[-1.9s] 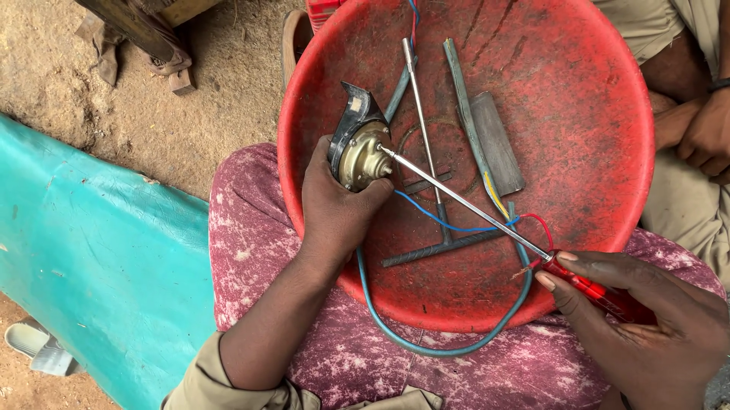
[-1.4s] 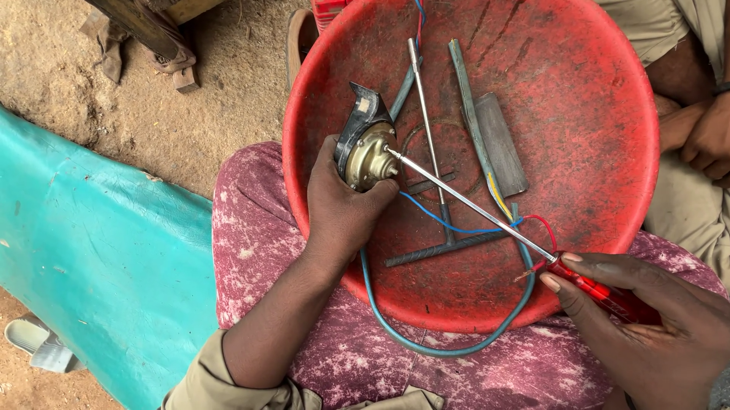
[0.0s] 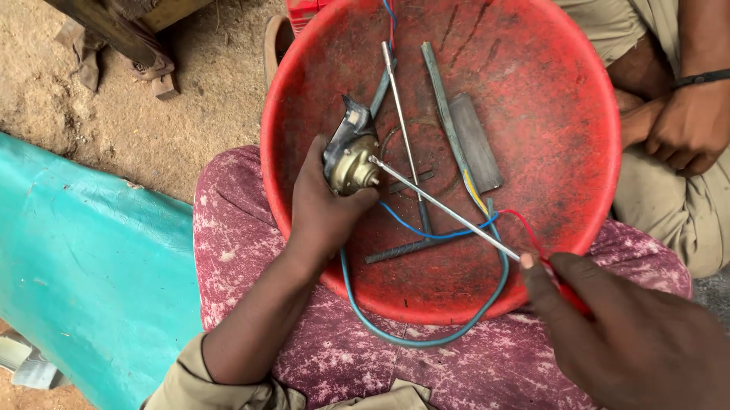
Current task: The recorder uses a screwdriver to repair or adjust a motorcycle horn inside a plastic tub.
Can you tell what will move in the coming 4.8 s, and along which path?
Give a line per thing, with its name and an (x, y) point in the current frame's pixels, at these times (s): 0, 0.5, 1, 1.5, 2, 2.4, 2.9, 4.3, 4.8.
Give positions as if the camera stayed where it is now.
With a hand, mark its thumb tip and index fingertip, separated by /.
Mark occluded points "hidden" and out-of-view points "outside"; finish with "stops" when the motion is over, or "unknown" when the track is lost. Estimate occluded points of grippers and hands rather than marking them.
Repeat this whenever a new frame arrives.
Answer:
black and brass motorcycle horn: (351, 155) (364, 162) (378, 175) (389, 179) (395, 185) (397, 186) (397, 187) (336, 145) (342, 146)
red-handled screwdriver: (508, 252) (613, 206) (590, 201) (451, 187) (452, 188) (452, 187) (453, 187) (482, 228) (498, 230)
blue-grey cable with red and blue leads: (366, 322) (359, 318) (358, 317) (352, 318) (354, 321) (355, 319) (356, 320) (352, 324) (357, 325)
left hand: (374, 192)/(346, 144) (382, 199)/(371, 148) (395, 214)/(388, 162) (401, 223)/(409, 172) (405, 230)/(416, 186) (405, 234)/(418, 189) (403, 232)/(419, 189) (364, 180)/(346, 147) (368, 180)/(318, 135)
right hand: (557, 290)/(536, 257) (576, 256)/(587, 252) (550, 270)/(573, 250) (456, 243)/(471, 240) (455, 245)/(468, 241) (456, 245)/(473, 245) (460, 246)/(475, 243) (495, 256)/(512, 222) (509, 260)/(530, 226)

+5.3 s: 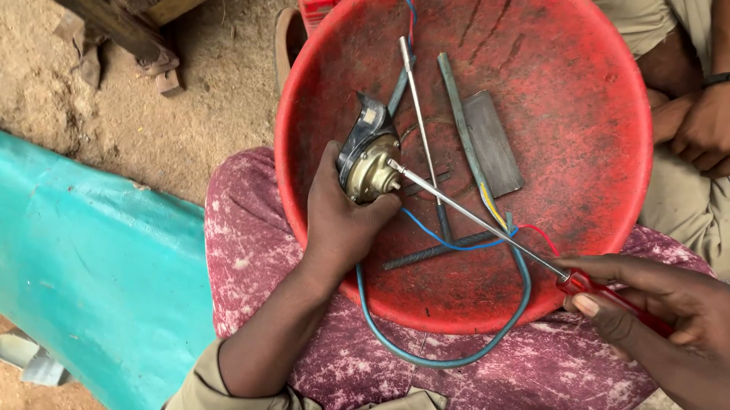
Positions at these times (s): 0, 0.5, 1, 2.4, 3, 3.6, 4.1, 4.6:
black and brass motorcycle horn: (370, 157) (373, 159) (382, 173) (405, 193) (406, 195) (406, 195) (372, 167) (344, 148)
red-handled screwdriver: (542, 260) (552, 256) (556, 255) (461, 223) (460, 224) (461, 227) (476, 227) (504, 246)
blue-grey cable with red and blue leads: (380, 336) (376, 337) (363, 336) (369, 340) stops
left hand: (393, 197)/(365, 160) (396, 199)/(366, 159) (403, 214)/(392, 163) (417, 239)/(428, 198) (417, 246)/(430, 199) (417, 247)/(428, 204) (401, 204)/(387, 151) (379, 184)/(351, 150)
right hand: (584, 306)/(571, 268) (581, 295)/(590, 254) (553, 306)/(543, 279) (462, 253)/(478, 256) (462, 256)/(477, 262) (459, 261)/(466, 257) (492, 276)/(498, 240) (527, 277)/(543, 238)

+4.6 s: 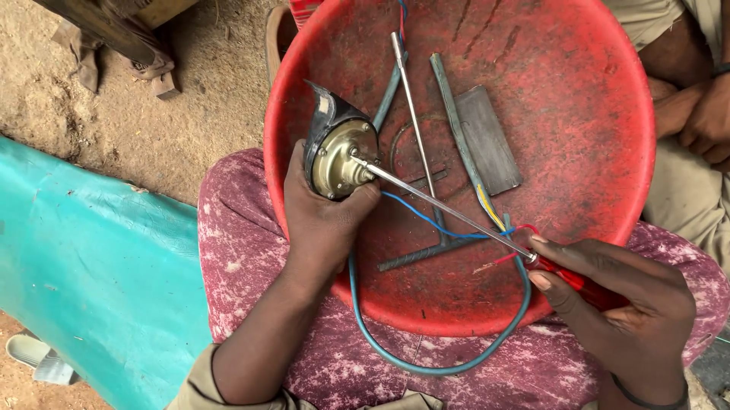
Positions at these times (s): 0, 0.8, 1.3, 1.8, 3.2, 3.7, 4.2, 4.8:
black and brass motorcycle horn: (341, 148) (336, 149) (347, 149) (351, 154) (405, 190) (412, 195) stops
red-handled screwdriver: (509, 244) (520, 249) (535, 260) (546, 250) (449, 205) (450, 202) (446, 206) (455, 205)
left hand: (378, 183)/(349, 150) (371, 182)/(334, 152) (378, 182)/(339, 158) (382, 190)/(350, 158) (419, 243)/(431, 196) (426, 249)/(438, 199) (420, 249)/(436, 191) (422, 247)/(434, 183)
right hand: (533, 275)/(549, 235) (550, 282)/(567, 240) (567, 297)/(575, 245) (574, 290)/(586, 240) (463, 251)/(489, 249) stops

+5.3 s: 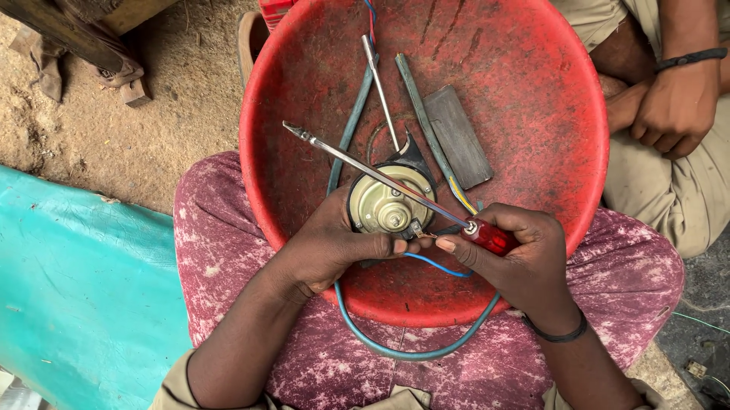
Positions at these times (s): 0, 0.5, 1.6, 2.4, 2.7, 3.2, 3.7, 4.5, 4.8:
black and brass motorcycle horn: (390, 196) (393, 195) (396, 195) (393, 195) (392, 195) (395, 198) (390, 196) (397, 199) (405, 204)
red-handled screwdriver: (428, 204) (421, 211) (421, 216) (425, 213) (427, 211) (424, 212) (469, 192) (434, 225) (417, 249)
left hand: (403, 248)/(417, 190) (403, 249)/(416, 205) (404, 248)/(417, 215) (403, 246)/(417, 197) (401, 247)/(418, 201) (403, 248)/(419, 198) (403, 248)/(415, 187) (412, 257)/(420, 193) (419, 266)/(419, 175)
right hand: (446, 245)/(469, 245) (442, 247)/(464, 243) (446, 246)/(464, 239) (447, 245)/(463, 239) (447, 246)/(465, 240) (448, 249)/(465, 244) (465, 237)/(481, 238) (458, 254)/(474, 234) (446, 267)/(467, 243)

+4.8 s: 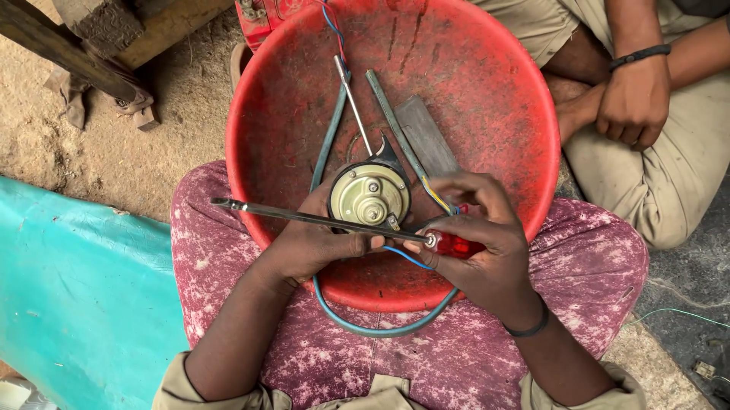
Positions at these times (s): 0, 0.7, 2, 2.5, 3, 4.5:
black and brass motorcycle horn: (370, 194) (380, 202) (384, 213) (383, 210) (386, 215) (385, 216)
red-handled screwdriver: (382, 232) (383, 239) (437, 272) (443, 235) (443, 237) (425, 255)
left hand: (381, 245)/(383, 170) (386, 252)/(393, 178) (390, 263)/(404, 206) (380, 250)/(406, 201) (382, 282)/(409, 199) (388, 269)/(404, 196)
right hand: (409, 248)/(425, 225) (417, 254)/(434, 251) (415, 258)/(439, 256) (422, 250)/(452, 251) (424, 255)/(456, 252) (425, 268)/(449, 262)

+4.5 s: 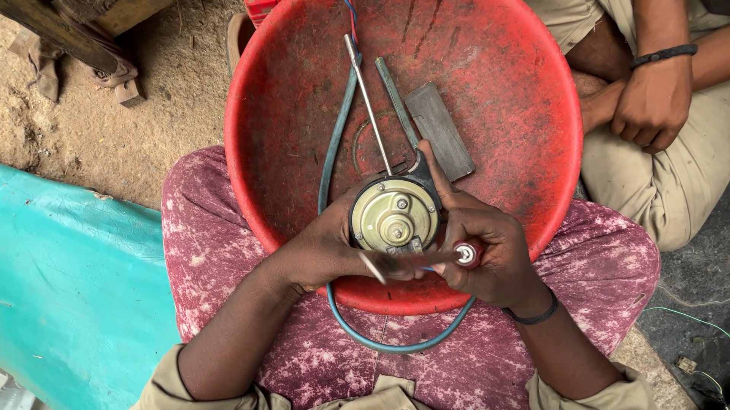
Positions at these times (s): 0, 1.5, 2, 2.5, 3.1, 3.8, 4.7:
red-handled screwdriver: (439, 257) (445, 239) (422, 254) (416, 229) (431, 246) (406, 256) (405, 253)
left hand: (397, 270)/(412, 190) (397, 272)/(411, 194) (394, 274)/(413, 190) (400, 270)/(417, 212) (397, 273)/(416, 201) (401, 276)/(417, 196) (400, 275)/(421, 196)

